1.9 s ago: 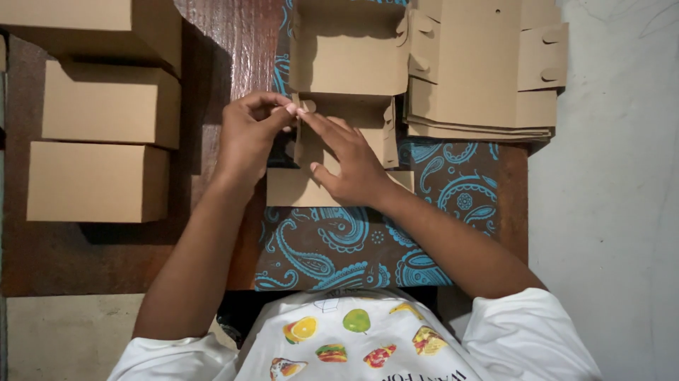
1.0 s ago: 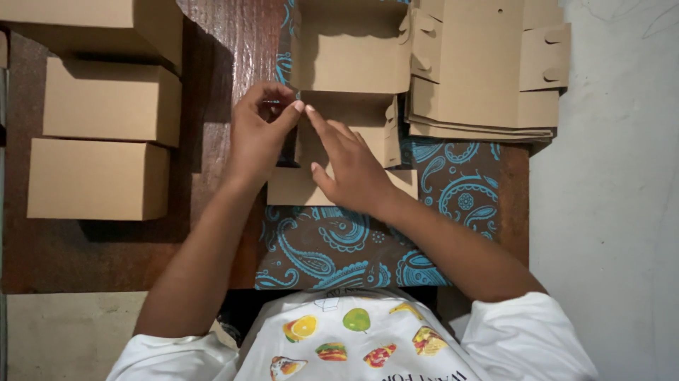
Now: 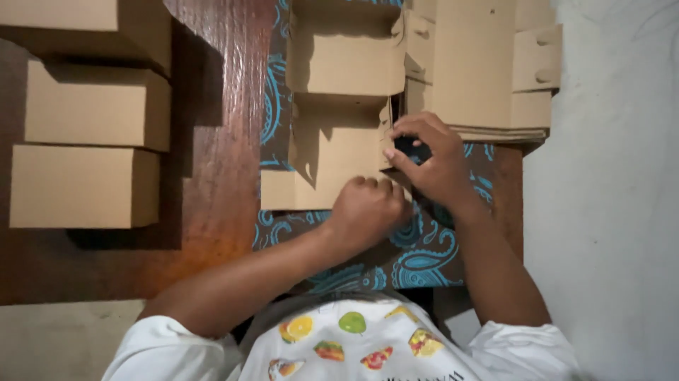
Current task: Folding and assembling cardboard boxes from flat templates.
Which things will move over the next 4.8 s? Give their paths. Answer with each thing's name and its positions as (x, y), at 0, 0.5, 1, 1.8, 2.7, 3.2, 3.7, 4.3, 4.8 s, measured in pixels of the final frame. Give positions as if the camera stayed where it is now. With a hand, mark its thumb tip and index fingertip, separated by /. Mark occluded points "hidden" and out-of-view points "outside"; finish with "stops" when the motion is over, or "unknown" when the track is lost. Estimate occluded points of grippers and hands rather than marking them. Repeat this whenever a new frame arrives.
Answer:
left hand: (396, 203)/(392, 201) (392, 186)/(380, 196) (394, 169)/(398, 161) (390, 172)/(386, 134) (391, 163)/(389, 138) (393, 161)/(391, 135) (382, 159)/(383, 142) (389, 162)/(389, 149) (389, 161)/(390, 150)
right hand: (384, 148)/(391, 134) (402, 136)/(392, 126) (402, 140)/(389, 131) (390, 148)/(395, 129) (396, 147)/(398, 125) (397, 152)/(403, 124) (397, 154)/(399, 136) (390, 150)/(395, 138) (384, 153)/(390, 140)

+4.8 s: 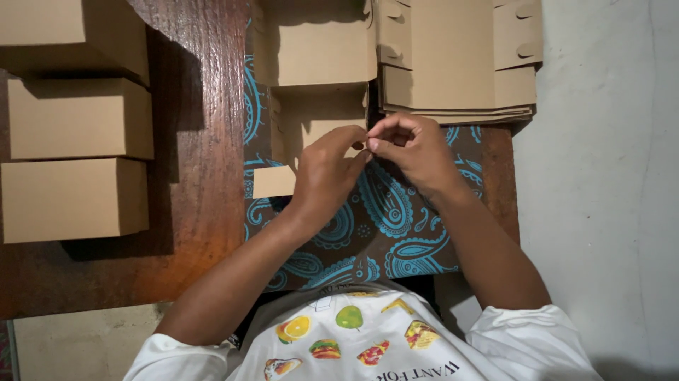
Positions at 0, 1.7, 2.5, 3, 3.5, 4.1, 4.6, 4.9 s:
brown cardboard box with hinged lid: (319, 87) (319, 81) (318, 81) (319, 79) (320, 80) (315, 82) (325, 74) (327, 65)
left hand: (369, 151)/(368, 139) (335, 275)/(361, 286) unknown
right hand: (365, 143)/(370, 130) (372, 135)/(376, 124) (371, 135)/(375, 125) (377, 131)/(376, 127) (361, 142)/(354, 139) (286, 178)/(296, 187) (303, 155)/(302, 134) (293, 140)/(292, 119)

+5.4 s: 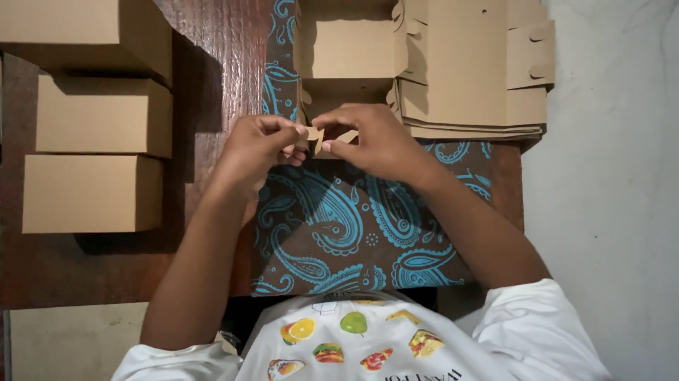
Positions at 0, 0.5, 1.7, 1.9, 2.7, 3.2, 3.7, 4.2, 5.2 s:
brown cardboard box with hinged lid: (349, 78) (348, 80) (346, 80) (348, 78) (348, 77) (348, 78) (350, 78) (350, 81) (336, 72)
left hand: (304, 130)/(306, 132) (306, 136)/(305, 137) (312, 147)/(310, 149) (313, 144)/(311, 144) (309, 143)/(308, 143) (314, 145)/(314, 142) (314, 138)/(314, 139) (313, 138)/(306, 136) (274, 80)/(276, 36)
right hand: (326, 144)/(314, 121) (323, 148)/(319, 117) (326, 145)/(317, 138) (325, 150)/(318, 133) (325, 149)/(322, 131) (323, 150)/(320, 129) (322, 148)/(317, 130) (323, 150)/(312, 135) (392, 75)/(386, 29)

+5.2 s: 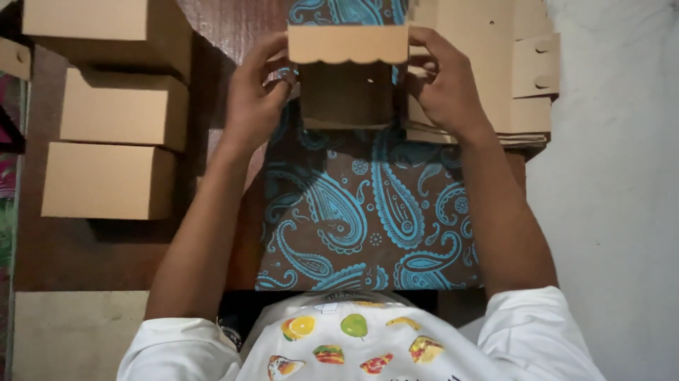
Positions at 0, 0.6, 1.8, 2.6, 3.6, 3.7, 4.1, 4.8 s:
brown cardboard box with hinged lid: (347, 74) (344, 95) (345, 105) (342, 108) (342, 108) (339, 101) (338, 97) (298, 76)
left hand: (288, 80)/(291, 38) (309, 129)/(289, 69) (301, 125)/(300, 85) (303, 118)/(301, 80) (306, 123)/(304, 87) (304, 120)/(300, 84) (305, 120)/(297, 83) (313, 120)/(317, 95)
right hand: (401, 79)/(396, 34) (397, 107)/(391, 69) (388, 132)/(386, 110) (397, 123)/(381, 110) (394, 119)/(380, 98) (387, 129)/(375, 94) (380, 136)/(374, 92) (358, 131)/(348, 95)

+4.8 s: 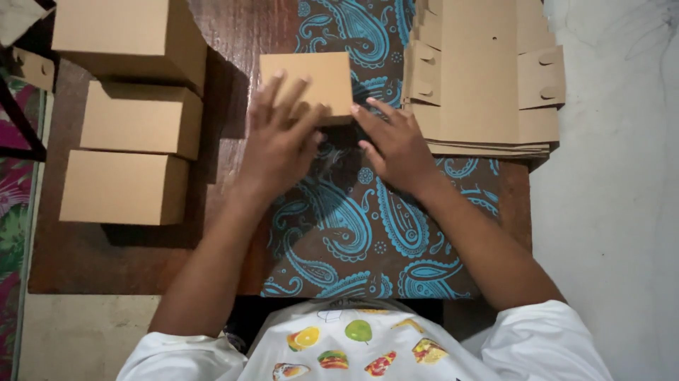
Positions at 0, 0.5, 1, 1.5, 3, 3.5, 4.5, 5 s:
brown cardboard box with hinged lid: (307, 88) (293, 83) (288, 82) (265, 65) (245, 50) stops
flat cardboard box template: (480, 65) (480, 65) (480, 65) (480, 65) (480, 65) (498, 49) (502, 72) (360, 149)
left hand: (320, 130)/(325, 106) (318, 136)/(339, 117) (321, 143)/(334, 116) (305, 133)/(312, 97) (305, 131)/(299, 77) (307, 131)/(303, 80) (306, 118)/(308, 95) (307, 135)/(290, 80)
right hand: (364, 141)/(354, 106) (354, 146)/(346, 113) (350, 153)/(347, 116) (350, 152)/(346, 115) (427, 145)/(433, 89) (463, 111)/(466, 106) (379, 152)/(388, 159) (378, 184)/(367, 171)

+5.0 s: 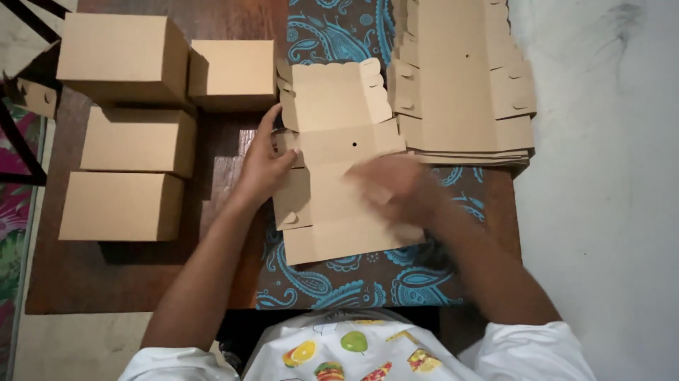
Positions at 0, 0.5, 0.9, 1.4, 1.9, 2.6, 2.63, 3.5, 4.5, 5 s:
flat cardboard box template: (339, 159) (339, 161) (340, 172) (341, 193) (338, 201) (332, 205) (332, 206) (329, 205) (322, 193) (338, 176)
left hand: (295, 150)/(278, 100) (293, 153)/(283, 105) (301, 157)/(292, 111) (299, 154)/(294, 121) (302, 150)/(297, 122) (315, 157)/(316, 123) (316, 157)/(315, 123) (278, 151)/(276, 124) (262, 135)/(268, 129) (279, 137)/(276, 125)
right hand: (362, 192)/(352, 181) (419, 169)/(419, 99) (417, 122)/(424, 75) (387, 119)/(383, 81) (378, 125)/(387, 84) (357, 142)/(358, 110) (357, 142)/(358, 110) (379, 148)/(380, 121) (374, 142)/(382, 117) (396, 131)/(403, 110)

